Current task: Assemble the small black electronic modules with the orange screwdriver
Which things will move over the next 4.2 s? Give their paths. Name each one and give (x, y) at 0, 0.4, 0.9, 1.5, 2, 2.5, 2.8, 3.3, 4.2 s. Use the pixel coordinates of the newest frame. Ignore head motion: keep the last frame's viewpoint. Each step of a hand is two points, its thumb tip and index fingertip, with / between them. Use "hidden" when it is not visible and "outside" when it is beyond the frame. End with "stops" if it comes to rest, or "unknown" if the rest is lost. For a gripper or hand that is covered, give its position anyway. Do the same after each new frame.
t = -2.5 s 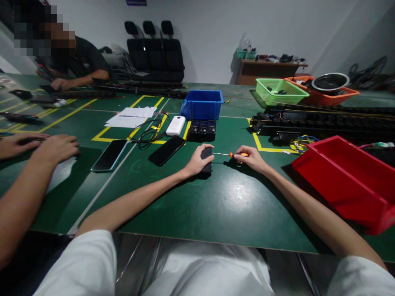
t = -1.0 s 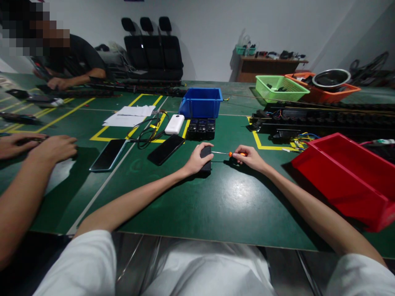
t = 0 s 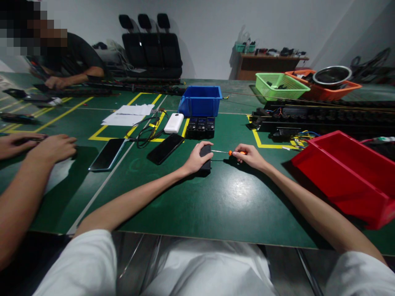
right hand: (233, 154)/(235, 156) (234, 153)/(236, 158) (232, 158)/(235, 155) (233, 157)/(233, 158) (233, 156)/(233, 158) (234, 158)/(235, 154) (234, 158)/(236, 156) (233, 163)/(234, 161) (233, 162)/(233, 158)

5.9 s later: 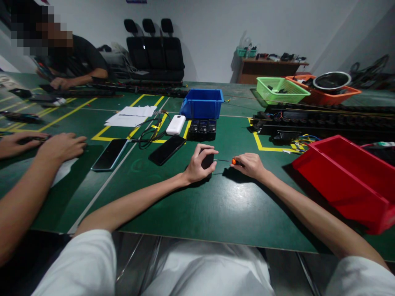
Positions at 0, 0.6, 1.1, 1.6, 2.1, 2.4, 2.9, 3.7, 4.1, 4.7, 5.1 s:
left hand: (215, 163)/(217, 153) (215, 161)/(217, 151) (215, 160)/(217, 150) (215, 159)/(216, 149) (215, 159)/(217, 149) (215, 159)/(216, 148) (215, 159)/(216, 148) (215, 158)/(216, 148) (213, 155)/(214, 146) stops

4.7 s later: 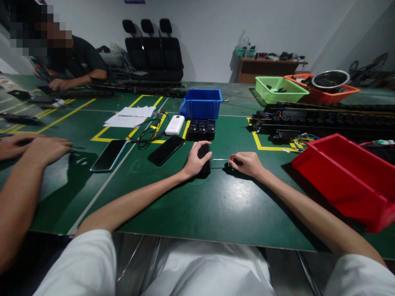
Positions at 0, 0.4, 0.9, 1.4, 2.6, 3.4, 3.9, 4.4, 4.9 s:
left hand: (211, 153)/(211, 145) (211, 153)/(211, 144) (210, 152)/(211, 145) (210, 152)/(210, 145) (214, 158)/(216, 148) stops

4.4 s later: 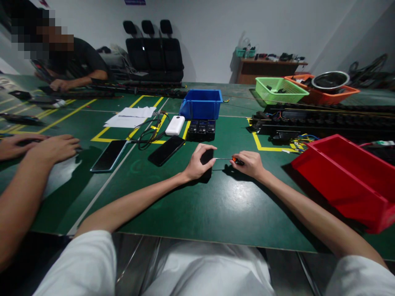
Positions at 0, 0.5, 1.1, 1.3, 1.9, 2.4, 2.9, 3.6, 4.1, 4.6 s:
orange-handled screwdriver: (235, 160) (235, 158) (235, 159) (235, 159) (235, 158) (236, 153) (234, 149) stops
right hand: (232, 162)/(233, 160) (233, 161)/(233, 160) (232, 162)/(233, 160) (232, 162)/(233, 160) (234, 162)/(233, 157) (247, 140)/(242, 145) (236, 146)/(239, 152) (242, 141)/(243, 152) (239, 149)/(240, 148) (240, 145)/(240, 152)

